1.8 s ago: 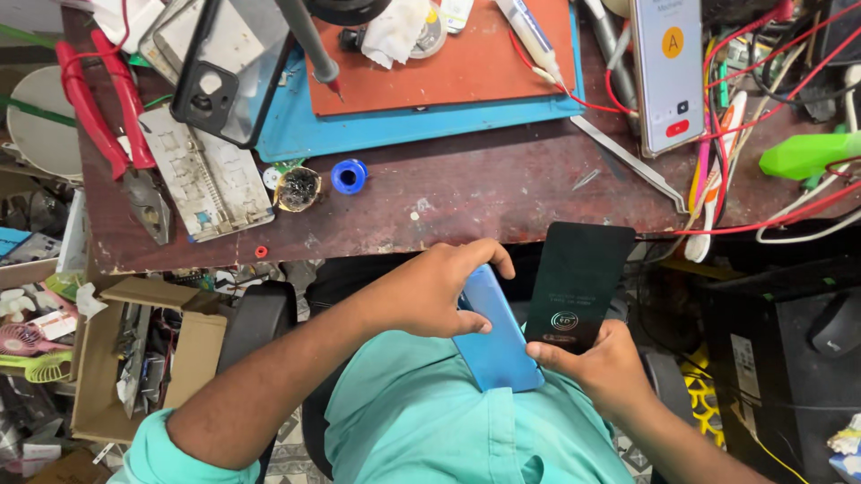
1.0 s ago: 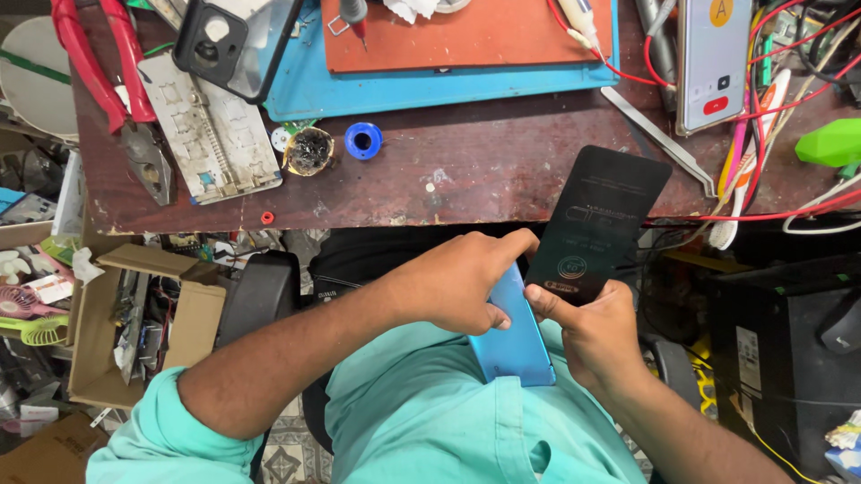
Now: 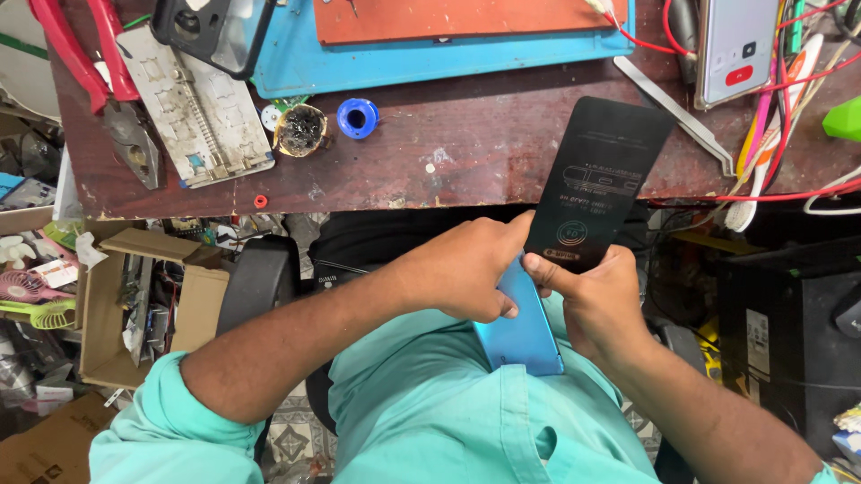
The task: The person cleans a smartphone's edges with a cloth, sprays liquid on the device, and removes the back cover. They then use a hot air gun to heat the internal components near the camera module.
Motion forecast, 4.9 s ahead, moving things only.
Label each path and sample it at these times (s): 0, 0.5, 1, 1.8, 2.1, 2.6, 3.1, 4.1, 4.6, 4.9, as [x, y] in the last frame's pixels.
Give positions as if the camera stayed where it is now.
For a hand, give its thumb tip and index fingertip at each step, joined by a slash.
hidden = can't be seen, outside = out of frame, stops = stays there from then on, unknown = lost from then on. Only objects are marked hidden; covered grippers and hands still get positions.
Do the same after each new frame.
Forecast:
blue smartphone: [519, 320] [519, 320] [519, 317] [498, 309] [483, 314] [453, 375] [571, 286] [527, 133] [535, 110] [504, 108]
blue phone back cover: [519, 320] [519, 320] [519, 317] [498, 309] [483, 314] hidden hidden hidden hidden [513, 102]
black plastic screen protector sheet: [597, 183] [602, 246] [590, 214] [571, 260] [537, 267] [474, 431] [539, 393] outside [734, 255] [574, 279]
left hand: [509, 317]/[538, 241] [504, 318]/[538, 248] [509, 317]/[539, 222] [502, 242]/[510, 265] [484, 251]/[483, 272] [479, 368]/[489, 337] [531, 332]/[587, 238] [527, 155]/[531, 57] [548, 174]/outside [550, 158]/[465, 26]
right hand: [528, 265]/[534, 256] [541, 312]/[548, 296] [528, 286]/[533, 269] [531, 334]/[541, 302] [511, 341]/[520, 305] [542, 384]/[520, 354] [595, 319]/[587, 294] [703, 70]/[737, 50] [585, 138]/[596, 131] [535, 169]/[563, 152]

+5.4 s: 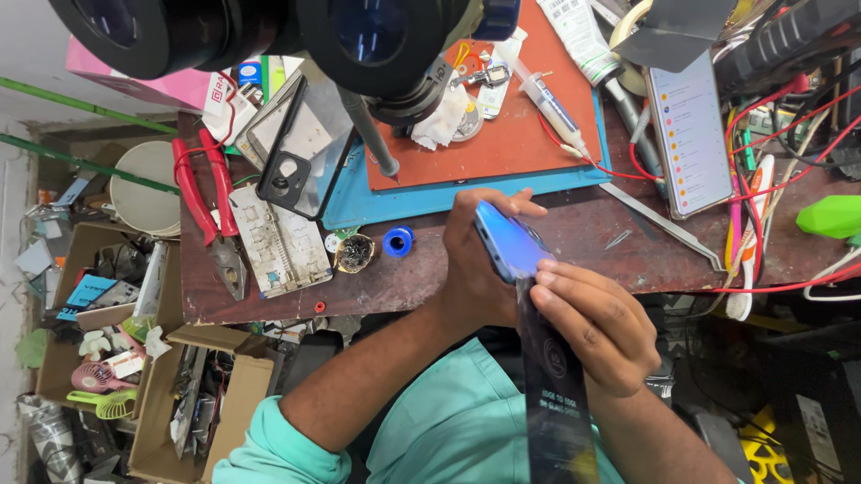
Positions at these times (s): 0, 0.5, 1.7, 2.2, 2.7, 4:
blue smartphone: [511, 245] [515, 250] [514, 275] [517, 276] [529, 271] [520, 233]
blue phone back cover: [517, 242] [518, 249] [518, 275] [520, 276] [531, 271] hidden
black plastic screen protector sheet: [556, 390] [539, 400] [495, 434] [483, 425] [459, 423] [683, 313]
left hand: [569, 293]/[476, 198] [560, 292]/[481, 219] [550, 278]/[495, 278] [554, 274]/[499, 289] [559, 284]/[528, 301] [570, 269]/[514, 213]
right hand: [525, 308]/[539, 284] [523, 310]/[529, 289] [541, 366]/[542, 337] [528, 357]/[522, 336] [549, 392]/[520, 328] [559, 241]/[577, 221]

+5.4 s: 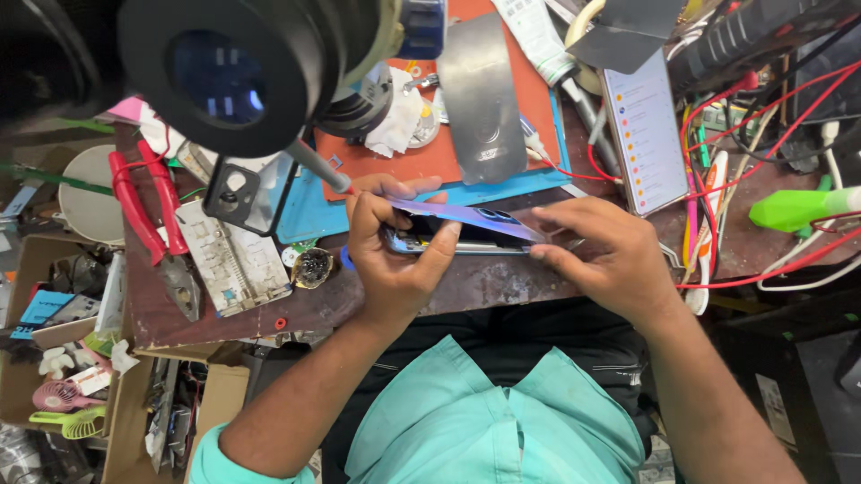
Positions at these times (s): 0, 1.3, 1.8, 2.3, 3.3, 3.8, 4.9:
blue smartphone: [464, 239] [465, 237] [452, 224] [455, 235] [454, 228] [456, 225] [450, 214]
blue phone back cover: [468, 219] [465, 213] [459, 197] [465, 208] [475, 209] [477, 208] [466, 186]
green spray bottle with white trigger: [810, 208] [810, 208] [810, 208] [810, 208] [731, 176] [779, 222] [523, 254]
left hand: [457, 224]/[407, 221] [461, 225]/[422, 218] [440, 216]/[410, 183] [450, 234]/[425, 193] [460, 228]/[418, 182] [457, 223]/[414, 182] [483, 228]/[433, 178]
right hand: [538, 250]/[540, 211] [544, 242]/[547, 245] [562, 266]/[588, 264] [563, 264]/[576, 256] [735, 154]/[748, 131] [707, 228]/[761, 210] [497, 259]/[484, 233]

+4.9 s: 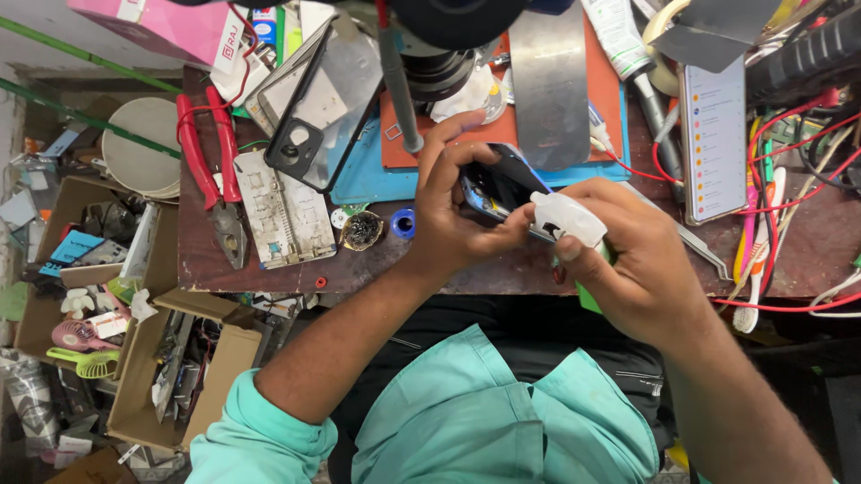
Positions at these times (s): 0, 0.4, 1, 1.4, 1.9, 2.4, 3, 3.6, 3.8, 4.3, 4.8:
blue smartphone: [504, 195] [504, 188] [510, 191] [506, 194] [507, 195] [512, 204] [532, 216] [519, 216] stops
blue phone back cover: [525, 168] [521, 164] [528, 165] [531, 166] [545, 167] [546, 173] [555, 186] [521, 167] [519, 171] [536, 168] [539, 164]
green spray bottle with white trigger: [581, 239] [578, 222] [592, 228] [571, 221] [543, 221] [550, 223] [652, 247] [617, 187] [648, 186] [675, 272] [659, 276]
left hand: [534, 213]/[493, 156] [536, 212]/[496, 155] [537, 216]/[500, 154] [549, 229]/[506, 156] [555, 228]/[527, 162] [563, 246]/[529, 166] [564, 243]/[530, 174] [537, 234]/[516, 173] [535, 236]/[515, 177] [526, 240]/[511, 167] [521, 241]/[508, 155]
right hand: [558, 238]/[540, 216] [547, 218]/[553, 206] [559, 231]/[567, 204] [552, 239]/[561, 196] [530, 237]/[541, 185] [515, 240]/[546, 192] [575, 261]/[619, 198] [566, 181]/[599, 139] [593, 193]/[632, 142] [657, 271]/[654, 196] [619, 280]/[635, 220]

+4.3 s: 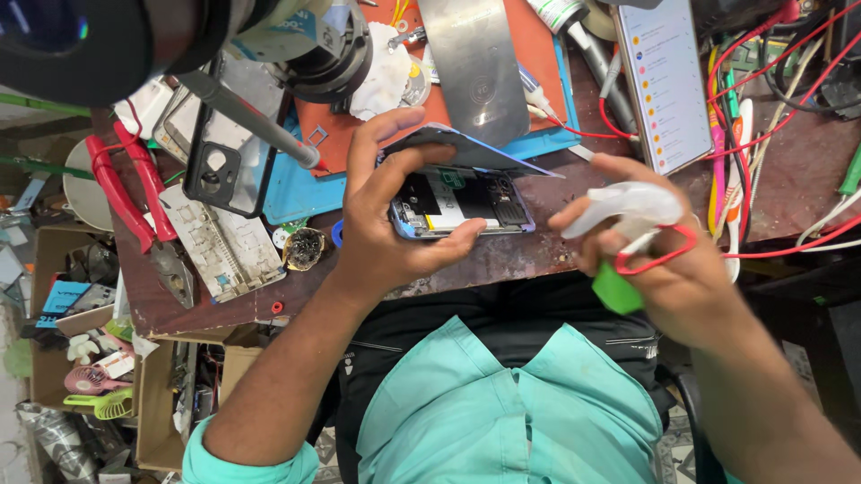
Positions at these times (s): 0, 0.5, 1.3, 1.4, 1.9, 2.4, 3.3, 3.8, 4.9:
blue smartphone: [461, 203] [459, 205] [458, 207] [456, 208] [453, 244] [444, 262] [443, 298] [439, 342] [436, 346]
blue phone back cover: [471, 151] [474, 145] [479, 137] [481, 136] [487, 168] [470, 225] [499, 268] [559, 300] [579, 323]
green spray bottle with white trigger: [626, 245] [616, 247] [656, 202] [657, 214] [618, 215] [618, 212] [618, 203] stops
left hand: [476, 228]/[443, 155] [472, 230]/[437, 143] [469, 237]/[430, 121] [466, 237]/[427, 123] [429, 259]/[357, 128] [426, 247]/[374, 128] [450, 305]/[365, 137] [438, 331]/[415, 138] [440, 315]/[408, 160]
right hand: [615, 241]/[604, 158] [585, 250]/[591, 186] [634, 184]/[677, 137] [663, 192]/[714, 156] [582, 203]/[664, 175] [571, 207]/[690, 162] [522, 290]/[529, 258] [564, 302]/[548, 291] [592, 304]/[566, 281]

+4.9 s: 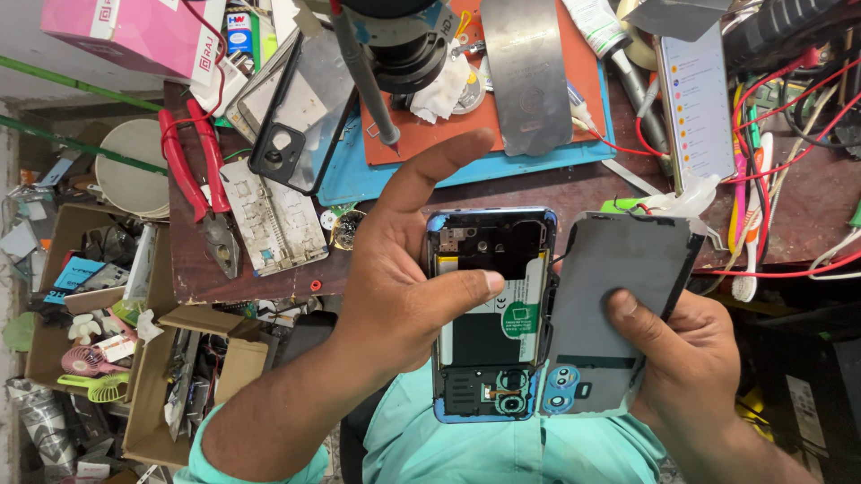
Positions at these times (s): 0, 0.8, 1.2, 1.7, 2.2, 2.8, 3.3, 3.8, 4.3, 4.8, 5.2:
blue smartphone: [490, 316] [465, 286] [392, 233] [464, 306] [463, 248] [468, 251] [430, 229] [479, 265] [486, 263] [486, 256] [476, 252]
blue phone back cover: [613, 316] [662, 314] [772, 346] [829, 277] [600, 54] stops
left hand: [496, 288]/[479, 146] [465, 253]/[438, 139] [383, 201]/[314, 90] [459, 289]/[471, 220] [461, 215]/[458, 142] [469, 218]/[468, 150] [426, 205]/[422, 138] [475, 224]/[455, 148] [485, 222]/[467, 151] [485, 215]/[469, 150] [463, 206]/[452, 162]
right hand: [623, 303]/[597, 282] [679, 306]/[657, 303] [857, 341]/[816, 324] outside/[855, 219] [623, 12]/[669, 19] [515, 289]/[544, 288] [599, 320]/[614, 336] [601, 343]/[585, 340] [569, 334]/[555, 319] [576, 326]/[553, 295] [556, 273]/[542, 255]

